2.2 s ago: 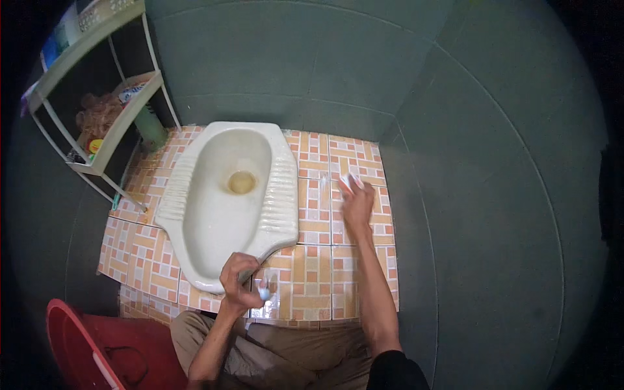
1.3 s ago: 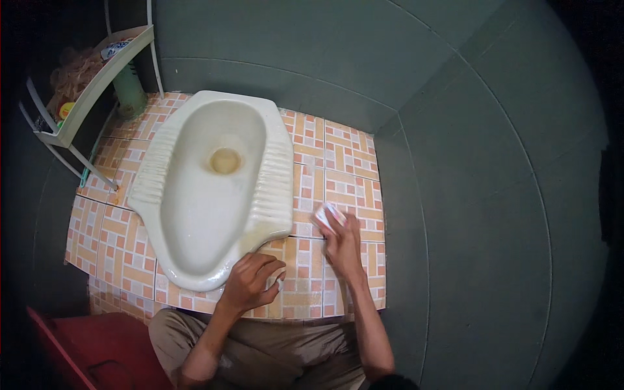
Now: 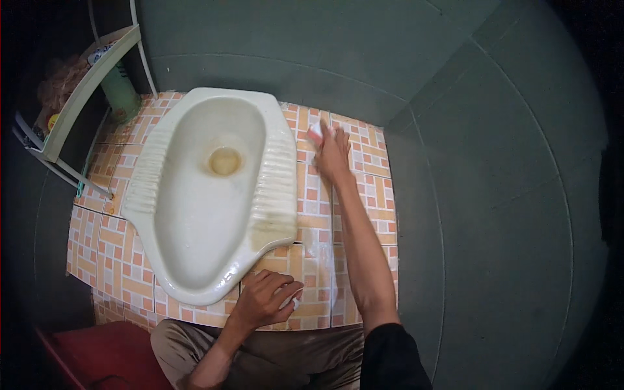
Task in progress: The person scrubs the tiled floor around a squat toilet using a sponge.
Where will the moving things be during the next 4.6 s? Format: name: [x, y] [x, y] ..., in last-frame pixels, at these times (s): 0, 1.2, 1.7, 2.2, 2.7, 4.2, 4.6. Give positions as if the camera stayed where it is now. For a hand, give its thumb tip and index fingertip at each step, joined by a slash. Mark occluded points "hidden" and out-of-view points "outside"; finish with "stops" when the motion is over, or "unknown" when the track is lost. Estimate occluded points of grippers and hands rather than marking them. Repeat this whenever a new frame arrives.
pink scrubbing sponge with white floral top: [319, 135] [330, 254] [346, 243] [346, 244] [346, 244] [347, 202] [346, 178]
small clear bottle with white cap: [292, 302] [282, 286] [287, 292] [276, 286] [267, 285] [279, 279] [298, 301]
left hand: [292, 298]/[300, 286] [283, 284]/[285, 270] [296, 288]/[291, 257] [277, 292]/[277, 257] [282, 280]/[274, 258] [289, 271]/[297, 266] [302, 294]/[300, 263]
right hand: [320, 149]/[324, 120] [330, 272]/[337, 241] [329, 291]/[334, 258] [281, 312]/[277, 272] [304, 305]/[303, 275] [342, 214]/[349, 187] [342, 195]/[352, 165]

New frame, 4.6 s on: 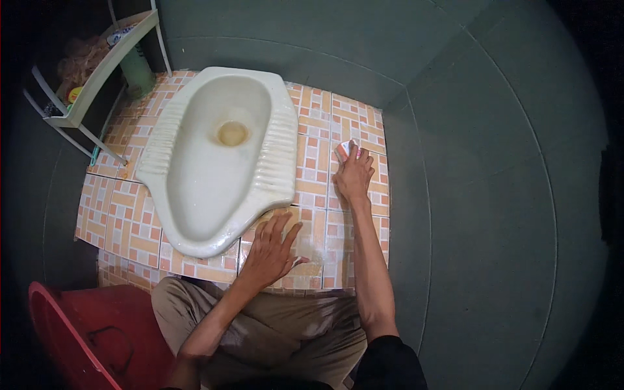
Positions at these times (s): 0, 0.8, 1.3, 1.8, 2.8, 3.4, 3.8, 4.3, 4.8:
pink scrubbing sponge with white floral top: [348, 152] [373, 106] [328, 158] [370, 111] [311, 89] [332, 93] [372, 108] [296, 88] [308, 108]
small clear bottle with white cap: [295, 261] [265, 273] hidden hidden [276, 272] [275, 270] [272, 272] [270, 270] [278, 271]
left hand: [300, 256]/[300, 225] [268, 260]/[275, 254] [276, 264]/[282, 259] [290, 263]/[296, 261] [280, 260]/[287, 256] [276, 262]/[287, 253] [274, 261]/[285, 252] [270, 263]/[280, 253] [278, 256]/[285, 253]
right hand: [344, 168]/[355, 142] [365, 113]/[376, 102] [323, 171]/[325, 149] [361, 115]/[368, 107] [303, 89]/[311, 91] [327, 97]/[329, 98] [364, 106]/[369, 109] [290, 89]/[294, 86] [304, 114]/[305, 102]

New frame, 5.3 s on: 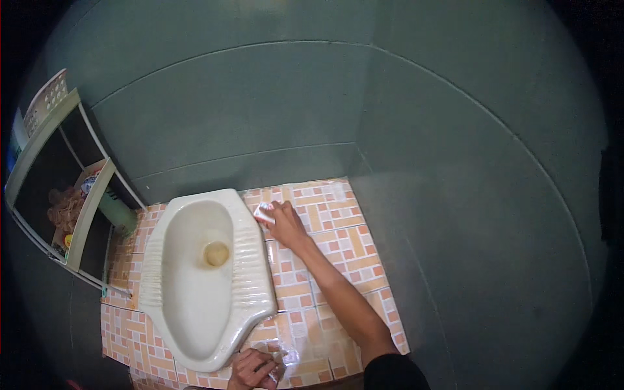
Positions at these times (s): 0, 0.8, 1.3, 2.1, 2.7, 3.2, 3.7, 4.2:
pink scrubbing sponge with white floral top: [265, 213] [257, 195] [284, 224] [336, 181] [290, 213] [326, 262] [341, 262] [354, 195]
small clear bottle with white cap: [272, 376] [283, 379] [284, 376] [282, 380] outside outside outside outside
left hand: [273, 362]/[276, 362] [290, 366]/[292, 363] [285, 369]/[291, 359] [280, 372]/[286, 362] [273, 379]/[274, 373] outside outside outside/[305, 389]
right hand: [264, 217]/[264, 203] [252, 200]/[256, 189] [282, 230]/[280, 218] [325, 179]/[334, 183] [286, 216]/[288, 211] [317, 267]/[325, 261] [336, 274]/[349, 254] [346, 202]/[358, 190]

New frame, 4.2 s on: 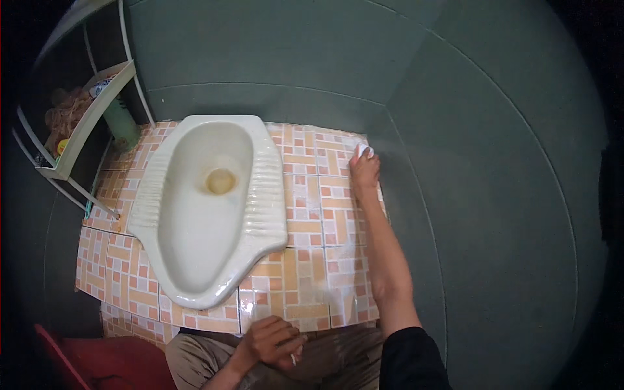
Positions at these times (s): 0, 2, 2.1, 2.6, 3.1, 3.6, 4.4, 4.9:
pink scrubbing sponge with white floral top: [363, 153] [380, 211] [382, 207] [366, 134] [380, 212] [362, 139] [375, 186] [363, 134]
small clear bottle with white cap: [292, 358] [281, 345] [282, 345] [281, 343] [280, 341] [280, 342] [281, 343] [286, 347]
left hand: [299, 346]/[303, 335] [283, 329]/[292, 323] [284, 330]/[293, 323] [286, 332]/[296, 325] [283, 328]/[291, 321] [280, 333]/[283, 326] [282, 330]/[290, 321] [290, 331]/[294, 325]
right hand: [354, 158]/[368, 150] [368, 215]/[382, 199] [370, 210]/[383, 196] [356, 129]/[366, 127] [373, 204]/[386, 198] [354, 136]/[364, 136] [369, 183]/[381, 180] [354, 130]/[365, 134]

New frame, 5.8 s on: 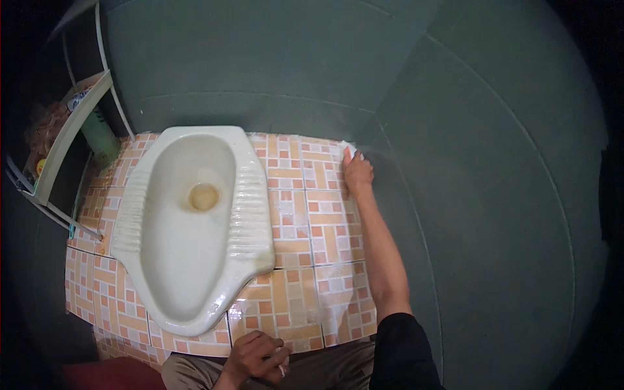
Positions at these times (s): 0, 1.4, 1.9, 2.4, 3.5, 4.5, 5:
pink scrubbing sponge with white floral top: [350, 154] [349, 145] [359, 202] [356, 155] [358, 168] [342, 219] [348, 143]
small clear bottle with white cap: [280, 370] hidden [270, 360] [279, 368] [279, 368] [277, 360] [278, 366]
left hand: [281, 355]/[288, 349] [276, 350]/[277, 345] [275, 351]/[278, 338] [283, 352]/[288, 344] [280, 354]/[286, 345] [279, 348]/[282, 337] [282, 351]/[286, 342]
right hand: [345, 152]/[358, 151] [337, 144]/[351, 139] [351, 206]/[367, 194] [347, 153]/[361, 148] [350, 167]/[364, 160] [331, 225]/[348, 204] [341, 141]/[359, 136]

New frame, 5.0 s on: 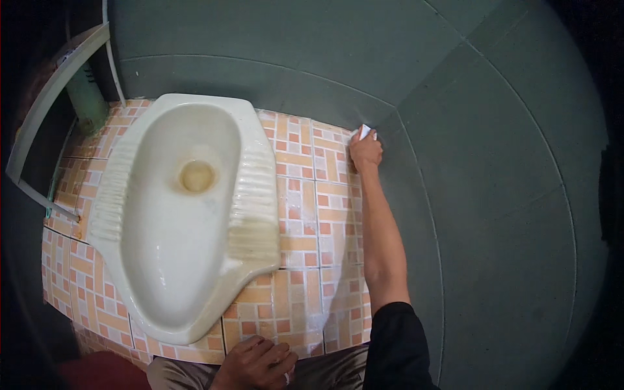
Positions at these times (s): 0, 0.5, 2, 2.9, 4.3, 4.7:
pink scrubbing sponge with white floral top: [365, 135] [279, 115] [364, 146] [366, 154] [367, 141] [379, 191]
small clear bottle with white cap: [285, 377] [282, 371] [288, 371] [288, 370] [269, 372] [272, 363]
left hand: [289, 360]/[294, 351] [283, 358]/[290, 350] [288, 357]/[294, 348] [290, 358]/[294, 345] [266, 359]/[274, 348] [272, 353]/[277, 341]
right hand: [359, 132]/[377, 130] [278, 117]/[290, 106] [352, 148]/[367, 140] [361, 158]/[372, 146] [369, 141]/[368, 141] [376, 192]/[385, 183]

